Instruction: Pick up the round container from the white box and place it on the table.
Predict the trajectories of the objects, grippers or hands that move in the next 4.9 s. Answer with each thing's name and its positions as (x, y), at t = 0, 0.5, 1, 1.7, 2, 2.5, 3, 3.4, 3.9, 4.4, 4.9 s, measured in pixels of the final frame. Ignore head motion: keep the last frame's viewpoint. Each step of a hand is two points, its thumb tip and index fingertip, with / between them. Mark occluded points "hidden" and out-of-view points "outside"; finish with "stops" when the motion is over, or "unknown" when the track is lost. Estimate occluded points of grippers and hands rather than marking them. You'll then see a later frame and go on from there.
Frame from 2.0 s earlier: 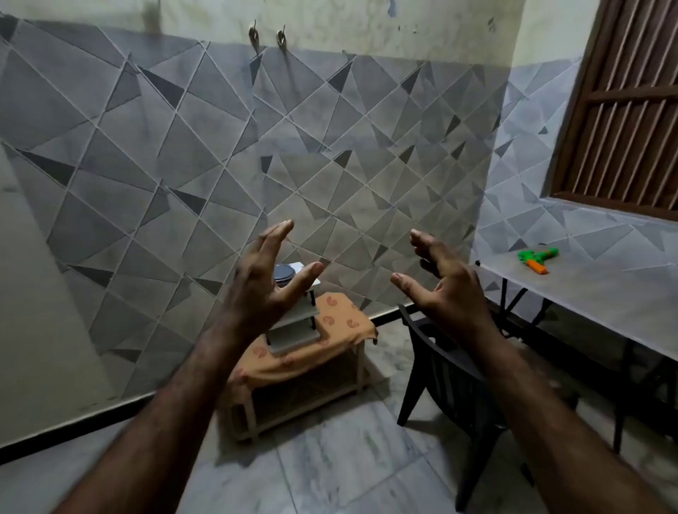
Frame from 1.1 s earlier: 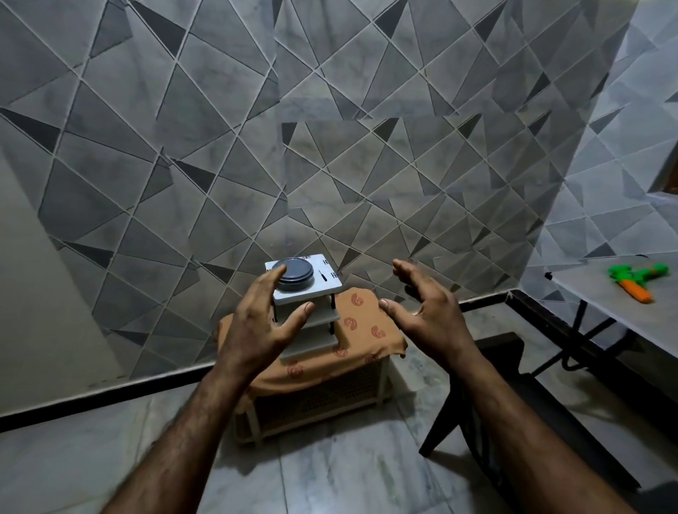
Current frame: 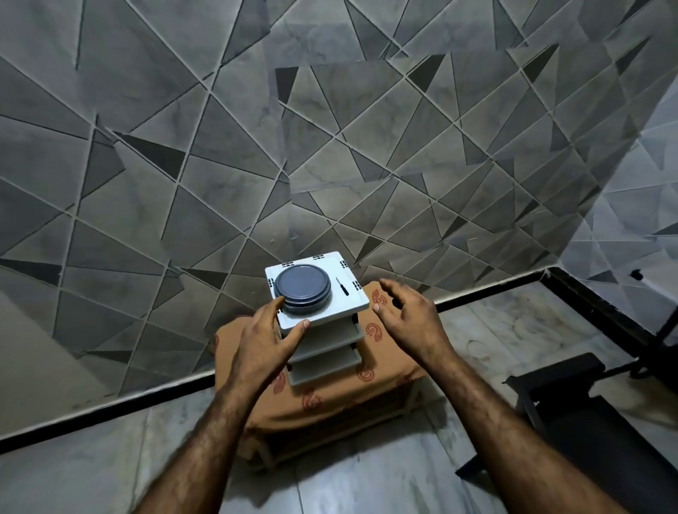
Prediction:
small round gray lidded container: (303, 288) (303, 288) (303, 288) (303, 288) (305, 285) (303, 290) (302, 292) (307, 281) (322, 275) (349, 297) (439, 357)
small black screwdriver: (342, 286) (342, 286) (342, 286) (342, 286) (341, 284) (342, 286) (329, 274) (337, 267) (360, 267) (399, 293) (507, 376)
left hand: (306, 320)/(282, 294) (299, 294)/(280, 278) (311, 274)/(292, 262) (307, 274)/(284, 269) (305, 271)/(286, 275) (298, 276)/(282, 284) (290, 281)/(283, 289) (294, 273)/(285, 274) (305, 269)/(297, 265) (327, 290)/(323, 281) (415, 344)/(413, 329)
right hand: (376, 305)/(381, 279) (358, 283)/(362, 264) (350, 271)/(352, 258) (344, 273)/(347, 269) (343, 277)/(347, 276) (344, 282)/(346, 281) (331, 271)/(331, 274) (337, 265)/(338, 268) (361, 263)/(359, 265) (398, 295)/(394, 296) (507, 381)/(500, 382)

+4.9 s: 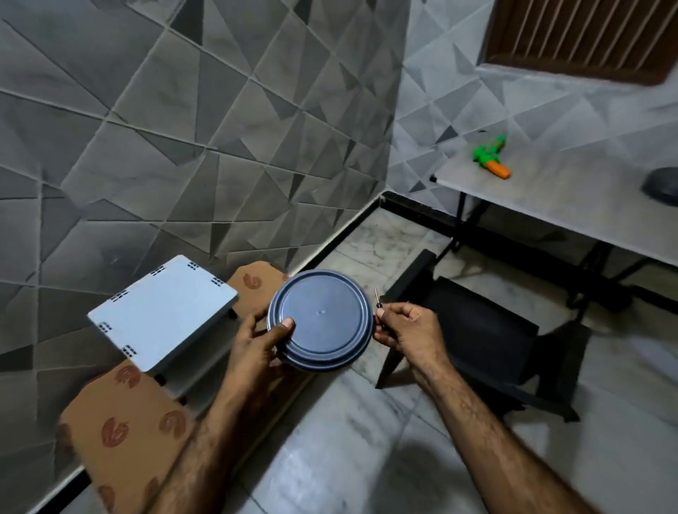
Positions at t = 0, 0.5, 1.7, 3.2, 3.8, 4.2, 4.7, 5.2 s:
small round gray lidded container: (321, 319) (492, 400) outside outside outside outside outside (662, 171)
small black screwdriver: (379, 305) (576, 400) outside outside outside outside outside outside
left hand: (293, 321)/(285, 307) (475, 401)/(455, 375) outside outside outside outside outside (654, 159)/(645, 160)
right hand: (380, 311)/(375, 314) (586, 419)/(580, 419) outside outside outside outside outside outside

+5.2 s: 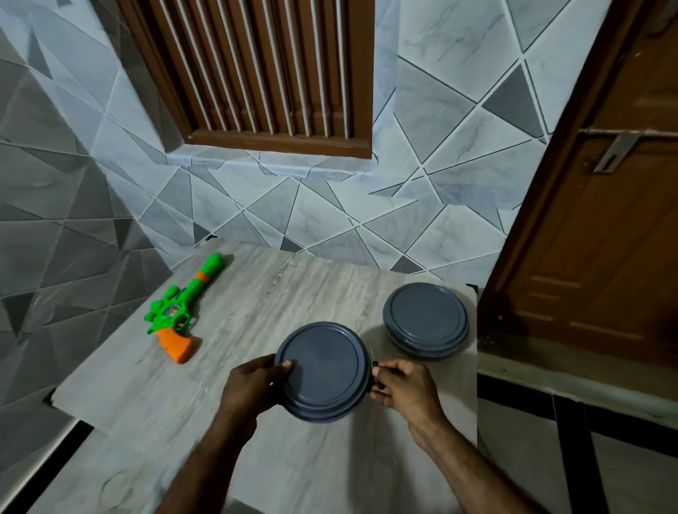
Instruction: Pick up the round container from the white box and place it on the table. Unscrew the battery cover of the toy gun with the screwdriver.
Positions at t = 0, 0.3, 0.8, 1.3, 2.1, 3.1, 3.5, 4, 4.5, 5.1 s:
small round gray lidded container: (323, 371) (304, 348) (286, 343) (273, 351) (269, 354) stops
small black screwdriver: (375, 364) (352, 345) (327, 343) (322, 366) (320, 370) stops
left hand: (293, 363)/(291, 357) (276, 338)/(275, 332) (260, 328)/(259, 325) (248, 336)/(250, 332) (245, 339)/(247, 333) (211, 343)/(212, 348) (201, 346)/(201, 345) (206, 333)/(208, 328) (217, 336)/(221, 331) (229, 333)/(233, 322)
right hand: (377, 370)/(375, 369) (351, 351)/(348, 349) (323, 348)/(320, 346) (314, 363)/(317, 369) (311, 369)/(313, 379) (302, 384)/(302, 386) (267, 367)/(263, 361) (244, 341)/(245, 337) (248, 343)/(251, 338) (252, 335)/(255, 326)

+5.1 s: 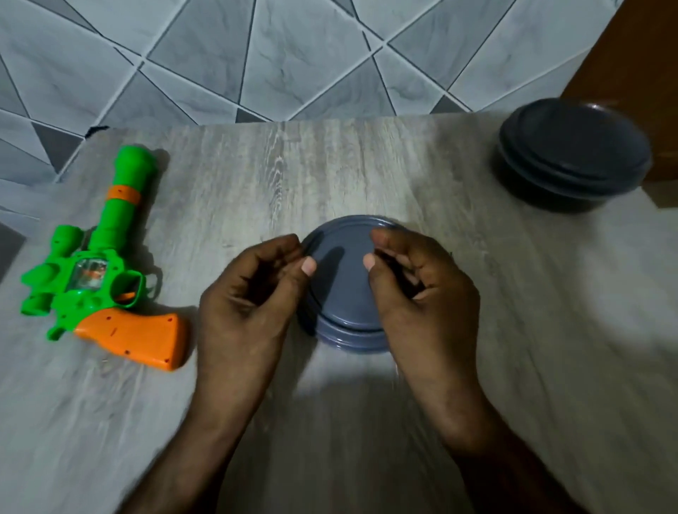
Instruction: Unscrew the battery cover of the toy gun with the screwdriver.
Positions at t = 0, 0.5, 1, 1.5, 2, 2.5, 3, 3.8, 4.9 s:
small black screwdriver: (455, 284) (455, 284) (455, 284) (455, 284) (455, 284) (455, 284) (457, 272) (326, 251) (167, 309)
left hand: (308, 269)/(300, 243) (295, 322)/(280, 301) (151, 393)/(136, 364) (88, 382)/(79, 354) (150, 345)/(127, 321) (419, 320)/(402, 278) (437, 332)/(411, 279) (261, 351)/(242, 314) (63, 359)/(78, 343)
right hand: (371, 254)/(374, 231) (345, 303)/(352, 265) (192, 397)/(190, 363) (178, 375)/(179, 334) (431, 282)/(422, 256) (473, 288)/(468, 279) (462, 289)/(469, 286) (331, 285)/(323, 276) (158, 333)/(152, 316)

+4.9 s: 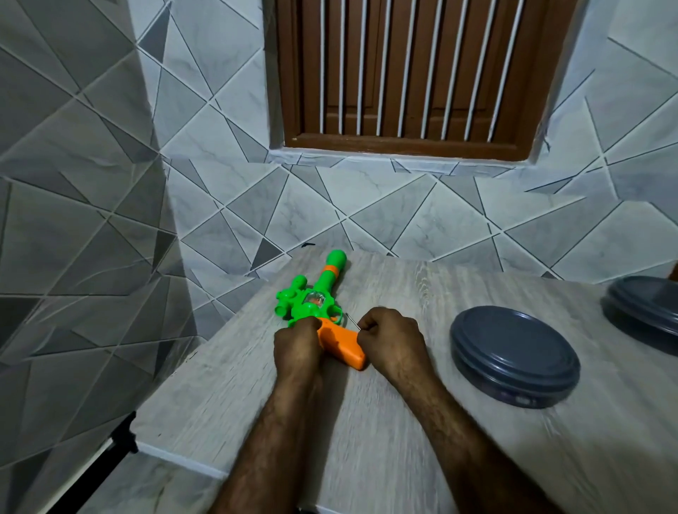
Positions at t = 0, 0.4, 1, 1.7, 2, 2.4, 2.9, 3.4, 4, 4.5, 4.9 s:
small black screwdriver: (359, 327) (357, 331) (380, 331) (379, 340) (378, 340) (379, 338) (379, 338) (375, 338) (380, 333) (377, 333) (374, 334)
green and orange toy gun: (316, 301) (318, 297) (331, 290) (339, 279) (343, 280) (346, 278) (346, 281) stops
left hand: (322, 318)/(315, 322) (328, 312)/(319, 315) (345, 322)/(339, 325) (350, 322)/(350, 319) (353, 322)/(350, 319) (357, 321)/(350, 319) (358, 321)/(348, 320) (359, 321)/(348, 320) (359, 322)/(349, 322) (357, 323)/(351, 325) (357, 323)/(353, 325)
right hand: (367, 329)/(360, 322) (366, 335)/(359, 328) (388, 337)/(383, 327) (379, 330)/(378, 332) (377, 330)/(379, 332) (376, 325)/(379, 327) (378, 328)/(383, 330) (373, 326)/(373, 324) (386, 338)/(381, 317) (375, 332)/(372, 321) (367, 329)/(368, 319)

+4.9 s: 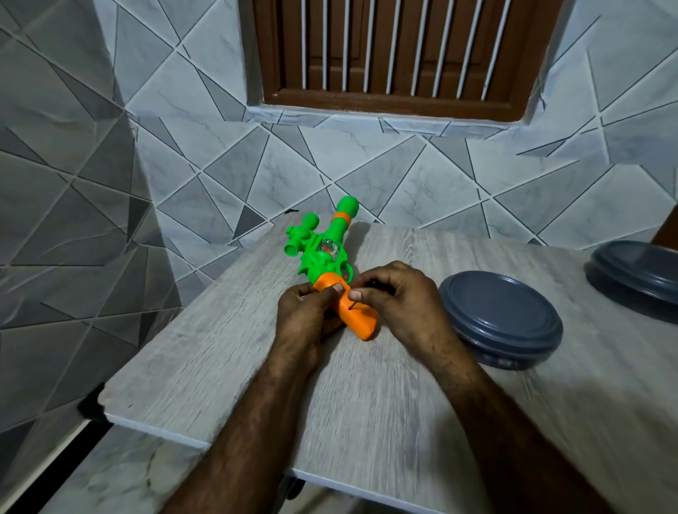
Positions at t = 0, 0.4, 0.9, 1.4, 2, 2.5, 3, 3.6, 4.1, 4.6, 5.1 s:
right hand: (349, 294)/(350, 284) (364, 286)/(357, 265) (367, 281)/(363, 267) (368, 284)/(366, 268) (362, 279)/(364, 271) (364, 281)/(365, 271) (368, 279)/(363, 262) (362, 278)/(358, 263) (372, 280)/(360, 258) (368, 290)/(363, 286) (393, 315)/(392, 313)

